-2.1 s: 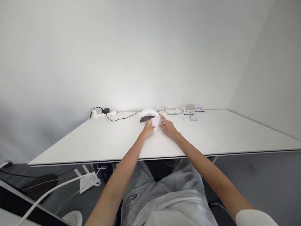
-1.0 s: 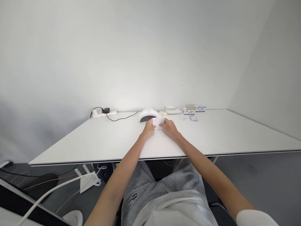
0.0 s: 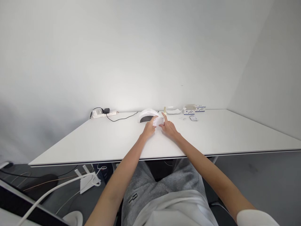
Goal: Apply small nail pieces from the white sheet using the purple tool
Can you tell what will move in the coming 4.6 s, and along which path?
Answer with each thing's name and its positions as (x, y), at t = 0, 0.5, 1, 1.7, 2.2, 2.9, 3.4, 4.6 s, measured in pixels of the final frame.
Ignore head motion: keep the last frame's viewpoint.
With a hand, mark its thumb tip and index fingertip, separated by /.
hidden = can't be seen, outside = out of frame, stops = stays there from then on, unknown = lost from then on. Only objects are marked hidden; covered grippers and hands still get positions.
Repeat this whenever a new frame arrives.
right hand: (161, 125)/(161, 116) (161, 124)/(160, 118) (161, 125)/(160, 118) (161, 125)/(160, 118) (160, 123)/(161, 115) (161, 124)/(160, 117) (161, 123)/(161, 118) (163, 118)/(161, 120)

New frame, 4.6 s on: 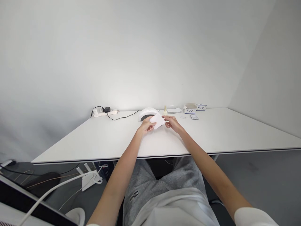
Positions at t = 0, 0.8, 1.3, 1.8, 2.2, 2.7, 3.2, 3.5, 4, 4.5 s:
right hand: (163, 116)/(162, 118) (162, 122)/(160, 115) (163, 123)/(160, 115) (162, 120)/(161, 118) (161, 123)/(164, 125) (162, 125)/(163, 124) (162, 123)/(166, 126) (162, 123)/(166, 127) (161, 123)/(166, 126) (162, 120)/(167, 124)

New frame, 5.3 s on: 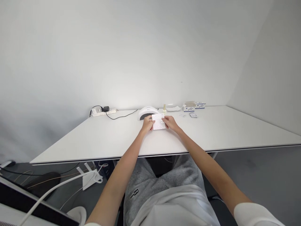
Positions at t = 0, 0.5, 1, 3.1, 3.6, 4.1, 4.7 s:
white nail sticker sheet: (159, 121) (159, 121) (160, 119) (173, 121) (179, 122) (172, 124) (164, 127)
right hand: (162, 118)/(166, 122) (162, 118)/(165, 122) (164, 116)/(167, 120) (179, 122)/(178, 120) (185, 122)/(185, 120) unknown

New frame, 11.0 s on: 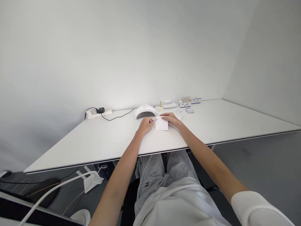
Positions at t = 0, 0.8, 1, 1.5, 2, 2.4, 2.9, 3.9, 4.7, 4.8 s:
right hand: (162, 119)/(160, 116) (162, 119)/(160, 117) (162, 119)/(160, 117) (162, 119)/(161, 117) (162, 119)/(160, 117) (161, 119)/(159, 117) (160, 116)/(159, 117) (158, 123)/(159, 122) stops

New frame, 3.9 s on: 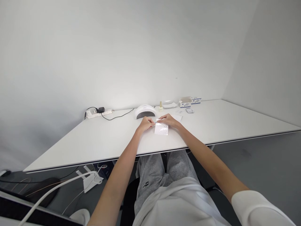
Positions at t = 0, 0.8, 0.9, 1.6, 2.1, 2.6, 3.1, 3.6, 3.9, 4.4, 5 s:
white nail sticker sheet: (161, 127) (160, 125) (160, 124) (159, 123) (159, 123) (160, 122) stops

